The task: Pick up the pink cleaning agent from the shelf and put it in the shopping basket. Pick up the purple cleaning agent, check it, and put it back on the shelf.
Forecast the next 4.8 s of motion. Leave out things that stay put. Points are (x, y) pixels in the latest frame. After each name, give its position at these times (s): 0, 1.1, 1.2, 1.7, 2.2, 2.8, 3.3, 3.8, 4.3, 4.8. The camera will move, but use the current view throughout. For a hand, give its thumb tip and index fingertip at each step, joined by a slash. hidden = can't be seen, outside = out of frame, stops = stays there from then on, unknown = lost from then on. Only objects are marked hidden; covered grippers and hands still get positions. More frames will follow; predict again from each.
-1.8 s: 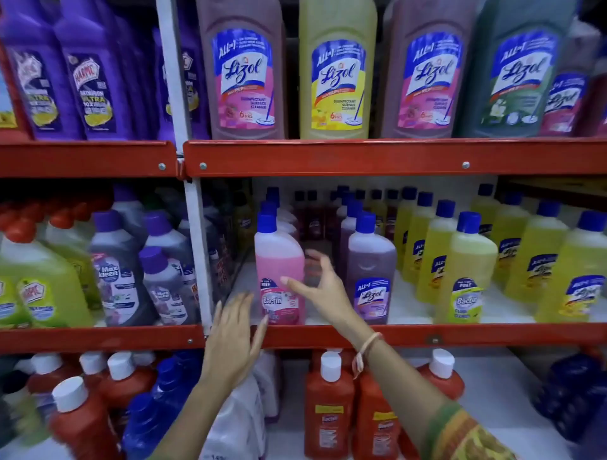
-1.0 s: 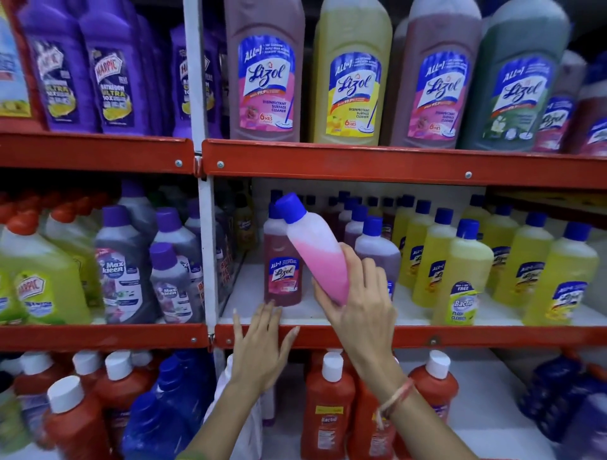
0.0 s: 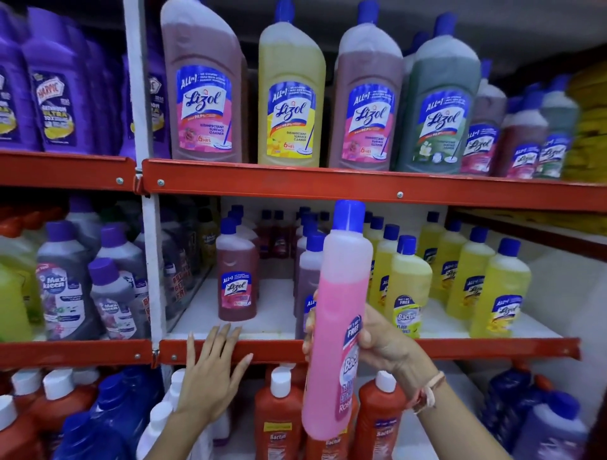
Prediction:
pink Bactin cleaner bottle: (337, 322) (352, 446) outside outside outside outside hidden hidden hidden hidden
purple Lizol cleaner bottle: (308, 285) (308, 285) (308, 285) (308, 285) (308, 285) (308, 285) (308, 285) (312, 278) (335, 279) (354, 289)
left hand: (250, 353)/(237, 332) (366, 446)/(350, 399) outside/(347, 432) outside outside outside/(320, 445) (289, 332)/(279, 312) (284, 338)/(273, 332) (286, 340)/(273, 335) (276, 360)/(271, 337)
right hand: (333, 326)/(299, 308) outside/(341, 409) outside/(342, 441) outside outside outside/(341, 432) (328, 309)/(350, 278) (305, 299)/(324, 277) (324, 303)/(349, 275) (363, 310)/(335, 288)

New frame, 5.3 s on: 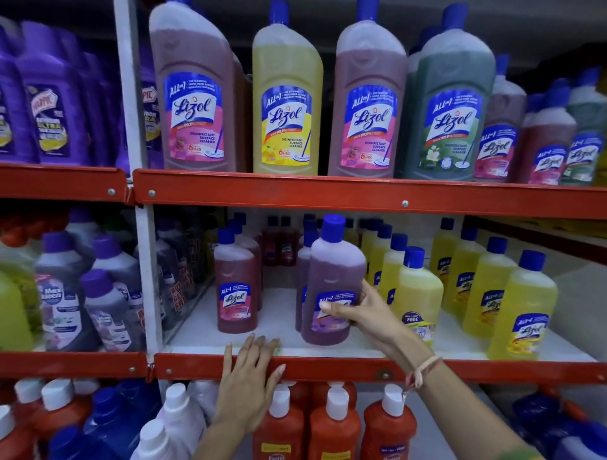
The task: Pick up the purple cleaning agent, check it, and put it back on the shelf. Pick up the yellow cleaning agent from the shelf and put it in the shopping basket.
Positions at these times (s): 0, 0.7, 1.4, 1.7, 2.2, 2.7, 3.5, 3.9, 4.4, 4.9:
purple Lizol cleaner bottle: (333, 284) (315, 304) stops
yellow Bactin cleaner bottle: (415, 300) (415, 300) (415, 300) (418, 307) (436, 289) (473, 306) (509, 359) (503, 367) outside outside
left hand: (279, 362)/(273, 349) (281, 364)/(274, 340) (371, 343)/(371, 320) (394, 357)/(382, 334) (389, 365)/(369, 353) (395, 370)/(370, 347) (395, 362)/(376, 343) (479, 300)/(466, 295) outside/(459, 412) outside
right hand: (322, 311)/(327, 280) (302, 325)/(314, 303) (419, 285)/(428, 261) (414, 323)/(419, 293) (413, 299)/(442, 278) (441, 316)/(461, 289) (507, 358)/(420, 337) (468, 370)/(431, 328) outside/(446, 428) outside

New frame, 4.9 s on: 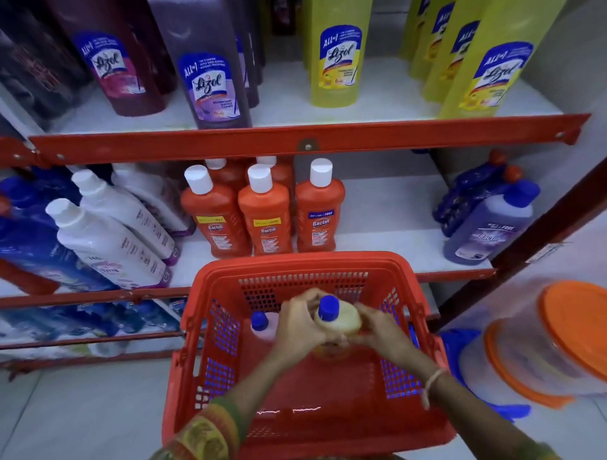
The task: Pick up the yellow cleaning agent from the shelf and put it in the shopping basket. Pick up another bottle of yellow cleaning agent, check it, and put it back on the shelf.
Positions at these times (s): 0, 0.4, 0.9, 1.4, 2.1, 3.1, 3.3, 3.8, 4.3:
yellow Bactin cleaner bottle: (336, 324) (326, 347) (328, 354) (335, 343) hidden hidden hidden hidden hidden
yellow Lizol cleaner bottle: (500, 52) (500, 52) (500, 52) (500, 52) (499, 45) outside (453, 1) (491, 7) (495, 36)
left hand: (347, 343)/(333, 307) (332, 364)/(326, 336) (311, 365)/(320, 337) (309, 192)/(311, 167) (306, 125)/(299, 120) (311, 118)/(304, 125) (311, 120)/(305, 125) (309, 124)/(304, 126) (308, 125)/(306, 122)
right hand: (338, 343)/(345, 314) (331, 369)/(336, 345) (343, 359)/(334, 337) (378, 190)/(377, 163) (479, 48)/(539, 11) outside outside (507, 2)/outside (496, 35)/(496, 4)

